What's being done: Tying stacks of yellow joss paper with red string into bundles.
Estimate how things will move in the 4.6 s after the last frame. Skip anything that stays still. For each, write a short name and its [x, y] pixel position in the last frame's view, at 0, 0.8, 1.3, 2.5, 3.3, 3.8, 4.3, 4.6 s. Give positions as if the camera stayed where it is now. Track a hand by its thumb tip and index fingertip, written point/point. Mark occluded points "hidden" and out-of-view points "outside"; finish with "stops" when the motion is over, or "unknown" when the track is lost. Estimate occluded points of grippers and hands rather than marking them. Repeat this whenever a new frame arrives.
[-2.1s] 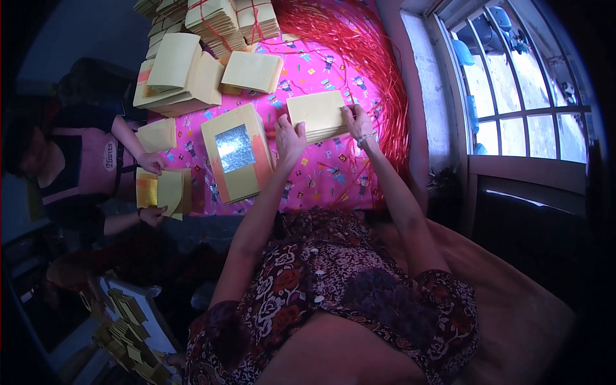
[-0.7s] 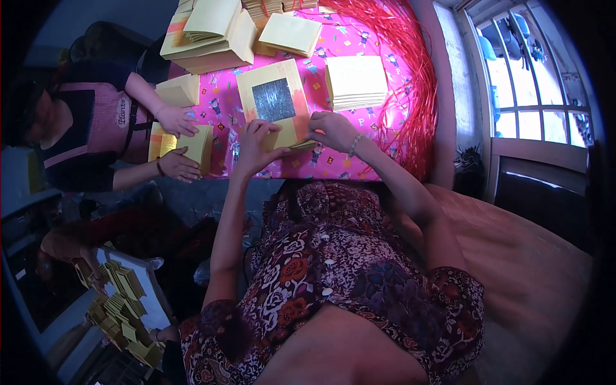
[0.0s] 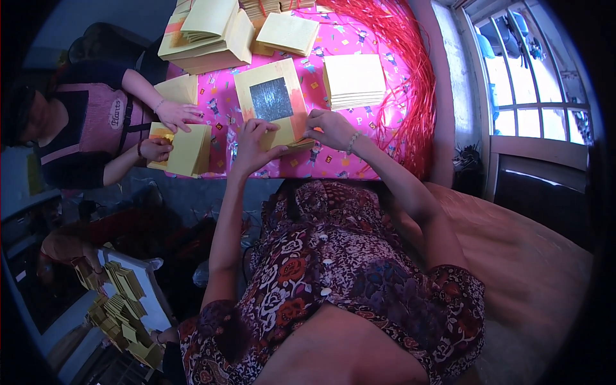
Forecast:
yellow joss paper sheets with silver foil: [271, 102] [265, 96] [267, 95] [269, 96] [266, 88] [269, 90] [274, 85] [269, 82]
left hand: [284, 148]/[275, 128] [247, 115]/[244, 111] [249, 107]/[240, 99] [251, 106]/[246, 103] [270, 105]/[252, 102] [273, 108]/[253, 102] [260, 106]/[254, 98] [246, 100]/[235, 103]
right hand: [307, 135]/[311, 132] [295, 120]/[297, 99] [289, 94]/[304, 98] [289, 93]/[305, 99] [277, 107]/[284, 102] [283, 108]/[288, 103] [284, 106]/[287, 90] [285, 103]/[286, 99]

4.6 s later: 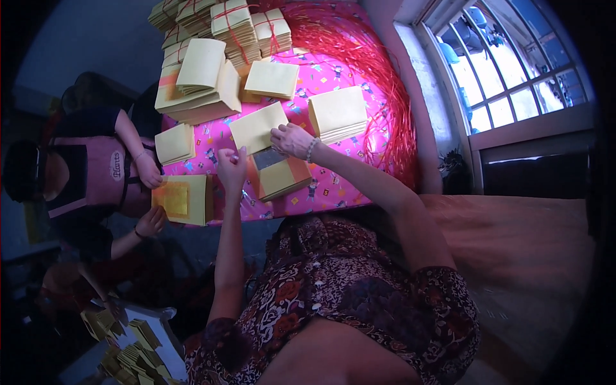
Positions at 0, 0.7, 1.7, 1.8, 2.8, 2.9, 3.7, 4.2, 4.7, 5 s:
yellow joss paper sheets with silver foil: [259, 128] [310, 96] [331, 117] [332, 117] [329, 119] [330, 119] hidden hidden hidden hidden
stack of folded yellow joss paper: [338, 114] [338, 114] [338, 114] [338, 114] [334, 113] [335, 113] [329, 120] [326, 121] [311, 100] [311, 100]
left hand: [241, 148]/[231, 152] [284, 114]/[280, 111] [319, 136]/[312, 141] [319, 136]/[312, 140] [324, 138]/[307, 131] [326, 138]/[309, 132] [310, 130]/[307, 141] [318, 137]/[293, 139] [319, 135]/[307, 127] [321, 137]/[308, 128]
right hand: [277, 147]/[278, 142] [315, 97]/[315, 71] [329, 107]/[328, 104] [329, 108]/[328, 104] [328, 112]/[323, 104] [328, 112]/[323, 103] [331, 124]/[340, 126] [333, 133]/[340, 130] [303, 79]/[312, 70] [276, 84]/[284, 74]

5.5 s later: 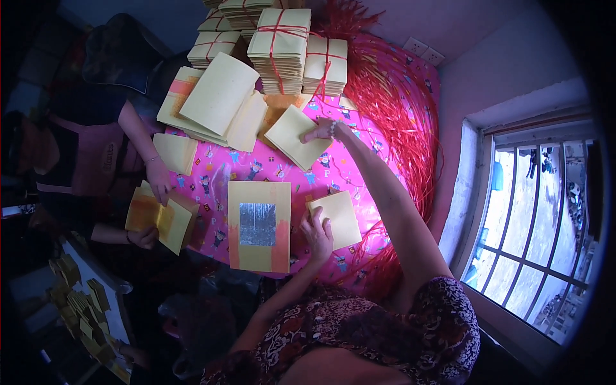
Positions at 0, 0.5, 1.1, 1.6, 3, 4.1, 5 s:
stack of folded yellow joss paper: [335, 220] [335, 220] [335, 220] [315, 230] [339, 230] [346, 233] [346, 230]
stack of folded yellow joss paper: [298, 137] [337, 157] [343, 215] [339, 217] [338, 212] [333, 212] [339, 219]
right hand: [304, 143]/[313, 133] [348, 163]/[344, 153] [352, 220]/[345, 207] [347, 224]/[343, 210] [338, 212]/[331, 211] [346, 201]/[327, 197] [351, 176]/[330, 185]

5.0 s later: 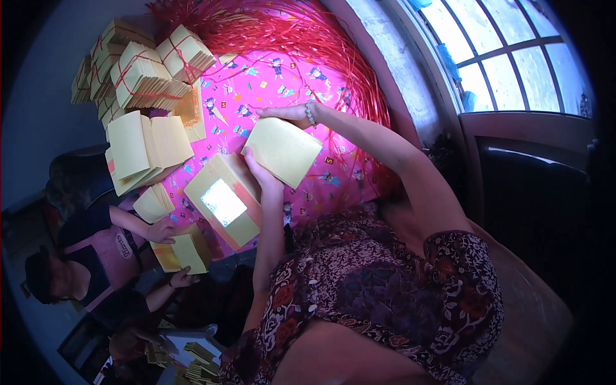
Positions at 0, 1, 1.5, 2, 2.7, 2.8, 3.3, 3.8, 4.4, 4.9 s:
stack of folded yellow joss paper: [283, 154] [276, 155] [266, 160] [273, 155] [269, 154] [270, 155] [276, 154] [273, 146] [267, 151] [269, 155]
stack of folded yellow joss paper: [283, 151] [273, 156] [263, 161] [270, 156] [268, 154] [268, 155] [274, 154] [270, 144] [265, 150] [267, 157]
left hand: [244, 149]/[260, 135] [247, 166]/[258, 149] [255, 171]/[258, 158] [247, 164]/[260, 149] [229, 161]/[245, 140] [230, 158]/[245, 138] [241, 150]/[249, 137] [208, 166]/[214, 152] [239, 112]/[253, 124] [245, 119]/[257, 128]
right hand: [257, 112]/[257, 133] [281, 108]/[265, 125] [268, 117]/[257, 135] [273, 115]/[262, 131] [261, 111]/[253, 129] [259, 113]/[252, 132] [251, 108]/[246, 130] [320, 99]/[309, 103] [312, 145]/[293, 140] [314, 146]/[288, 142]

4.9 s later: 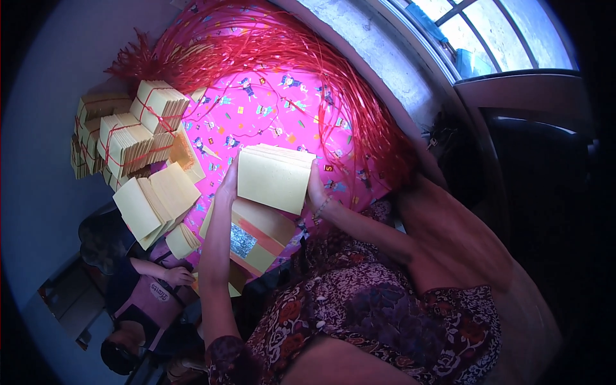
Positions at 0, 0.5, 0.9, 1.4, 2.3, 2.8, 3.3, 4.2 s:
stack of folded yellow joss paper: [274, 180] [270, 182] [264, 187] [268, 183] [271, 177] stops
length of red string: hidden hidden hidden hidden [266, 116] [230, 108] [193, 150] [277, 158]
left hand: [242, 151]/[258, 153] [235, 146]/[257, 151] [233, 149]/[254, 155] [234, 144]/[256, 151] [236, 123]/[256, 125] [174, 123]/[169, 121] [150, 175]/[154, 154] [260, 193]/[264, 184]
right hand: [315, 158]/[290, 159] [312, 162]/[291, 165] [312, 164]/[287, 165] [312, 164]/[296, 165] [276, 123]/[279, 118] [293, 119]/[292, 117] [242, 126]/[218, 123] [278, 120]/[283, 125]

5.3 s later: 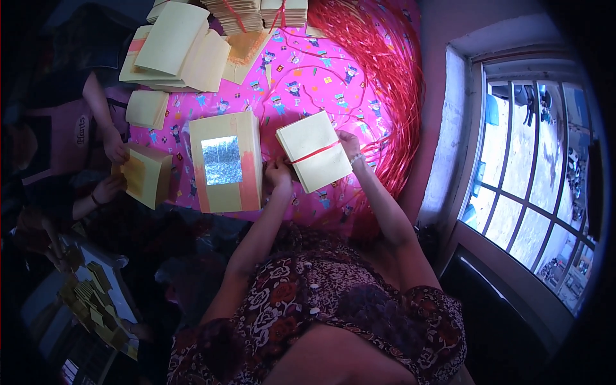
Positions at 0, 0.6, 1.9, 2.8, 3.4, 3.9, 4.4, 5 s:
stack of folded yellow joss paper: [313, 152] [321, 144] [311, 143] [311, 143] [311, 143] [311, 143] [297, 139] [300, 140]
stack of folded yellow joss paper: [315, 151] [326, 142] [311, 141] [311, 141] [311, 141] [311, 141] [296, 137] [298, 139]
length of red string: [315, 152] [325, 143] [321, 125] [326, 134] [314, 143] [308, 135] [293, 132] [291, 135]
left hand: [278, 156]/[283, 156] [279, 144]/[288, 140] [318, 134]/[318, 132] [316, 117]/[323, 123] [307, 115]/[312, 116] [272, 90]/[274, 91] [278, 98]/[281, 101] [284, 100]/[290, 103]
right hand: [329, 133]/[327, 139] [329, 126]/[325, 123] [332, 135]/[332, 129] [342, 148]/[335, 154] [326, 177]/[321, 179] [325, 167]/[321, 175] [318, 159]/[316, 166] [331, 154]/[329, 163]

